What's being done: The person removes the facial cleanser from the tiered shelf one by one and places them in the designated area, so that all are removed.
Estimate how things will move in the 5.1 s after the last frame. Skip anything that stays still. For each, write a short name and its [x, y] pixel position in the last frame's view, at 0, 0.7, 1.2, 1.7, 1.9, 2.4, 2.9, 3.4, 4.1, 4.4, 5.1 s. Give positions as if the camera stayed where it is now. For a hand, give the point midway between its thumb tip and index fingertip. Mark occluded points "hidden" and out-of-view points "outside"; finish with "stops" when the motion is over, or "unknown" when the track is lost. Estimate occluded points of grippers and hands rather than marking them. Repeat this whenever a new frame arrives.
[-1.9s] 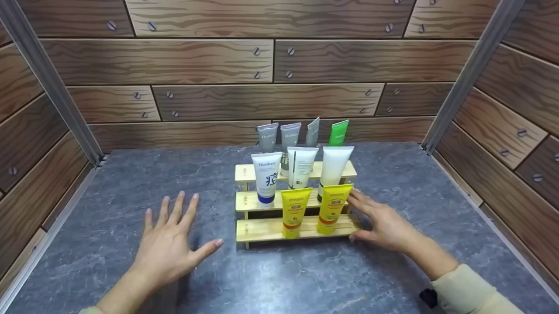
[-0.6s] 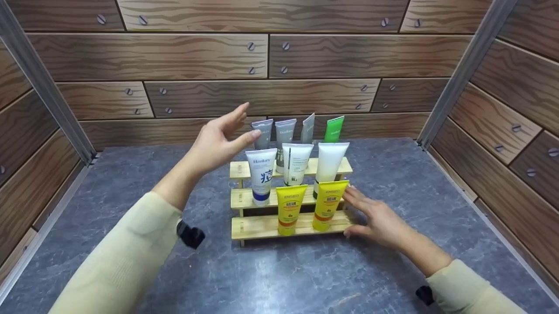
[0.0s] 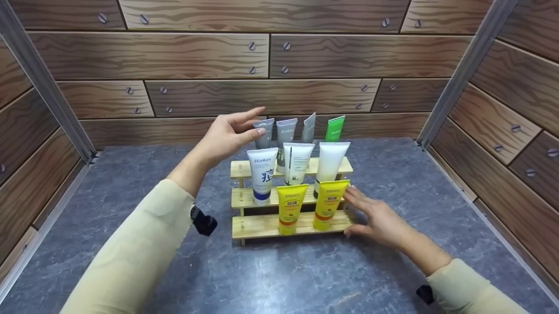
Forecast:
gray cleanser tube with white cap: [263, 142] [264, 142] [247, 139] [214, 142] [204, 146] [195, 160] [206, 171] [212, 182] [216, 185] [217, 186] [216, 191]
left hand: [274, 126] [273, 132] [255, 123] [221, 125] [211, 129] [202, 141] [216, 155] [223, 167] [228, 174] [228, 174] [229, 181]

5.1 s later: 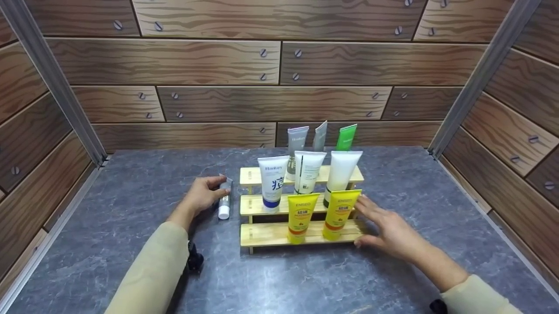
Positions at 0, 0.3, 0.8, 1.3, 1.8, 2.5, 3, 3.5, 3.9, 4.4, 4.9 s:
left hand: [237, 187] [235, 187] [235, 187] [232, 187] [224, 185] [222, 159] [248, 137] [292, 132] [308, 139] [309, 144] [308, 145]

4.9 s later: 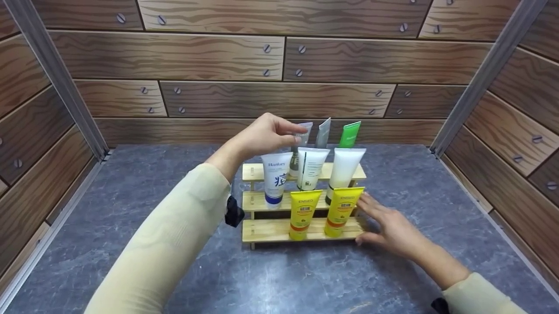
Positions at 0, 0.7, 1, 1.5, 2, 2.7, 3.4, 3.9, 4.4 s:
gray cleanser tube with white cap: [300, 146] [294, 147] [285, 144] [260, 141] [233, 139] [209, 147] [199, 165] [192, 175] [189, 185]
left hand: [312, 142] [303, 141] [295, 135] [269, 129] [242, 128] [215, 135] [206, 150] [200, 158] [196, 167]

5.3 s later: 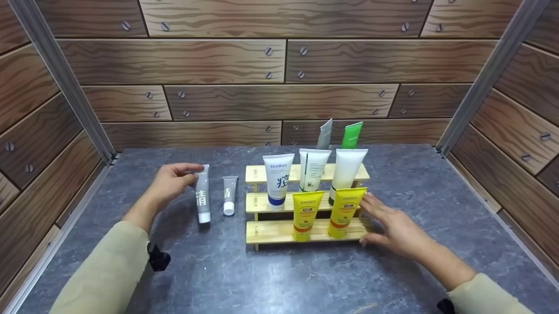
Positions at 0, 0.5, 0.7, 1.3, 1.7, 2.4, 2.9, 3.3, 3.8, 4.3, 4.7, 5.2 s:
gray cleanser tube with white cap: [203, 194] [208, 198] [210, 198] [211, 198] stops
left hand: [210, 176] [215, 181] [217, 181] [219, 182] [222, 183] [224, 183] [224, 184] [225, 183] [224, 183] [219, 185] [211, 178] [218, 160]

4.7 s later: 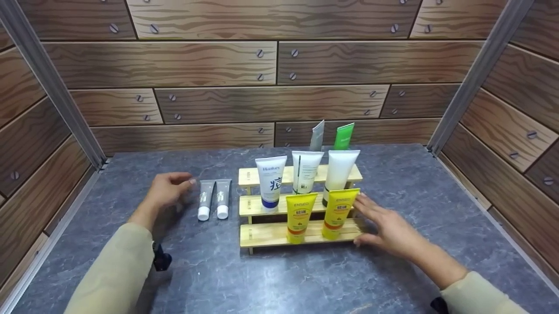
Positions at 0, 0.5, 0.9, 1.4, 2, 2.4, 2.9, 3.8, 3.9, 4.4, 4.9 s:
gray cleanser tube with white cap: [315, 145] [315, 145] [315, 145] [315, 145] [315, 145] [315, 145] [315, 145] [303, 143] [301, 141] [284, 131] [260, 125]
left hand: [204, 182] [210, 163] [231, 144] [288, 125] [328, 135] [336, 143] [332, 148] [316, 144] [314, 142] [295, 128] [270, 121]

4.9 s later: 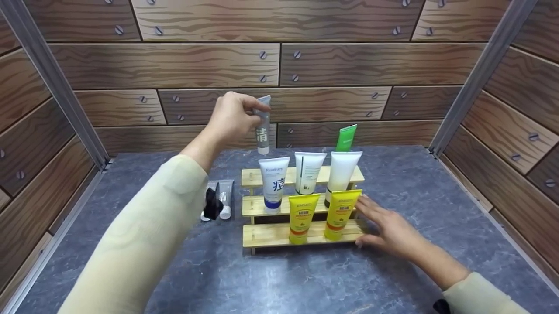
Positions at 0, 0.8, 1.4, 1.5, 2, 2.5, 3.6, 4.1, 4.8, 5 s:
gray cleanser tube with white cap: [263, 126] [232, 127] [205, 138] [200, 139] [185, 152] [174, 164] [177, 186] [183, 194] [188, 198] [190, 199]
left hand: [273, 122] [242, 122] [217, 130] [213, 131] [197, 142] [187, 153] [192, 173] [199, 182] [203, 185] [204, 186]

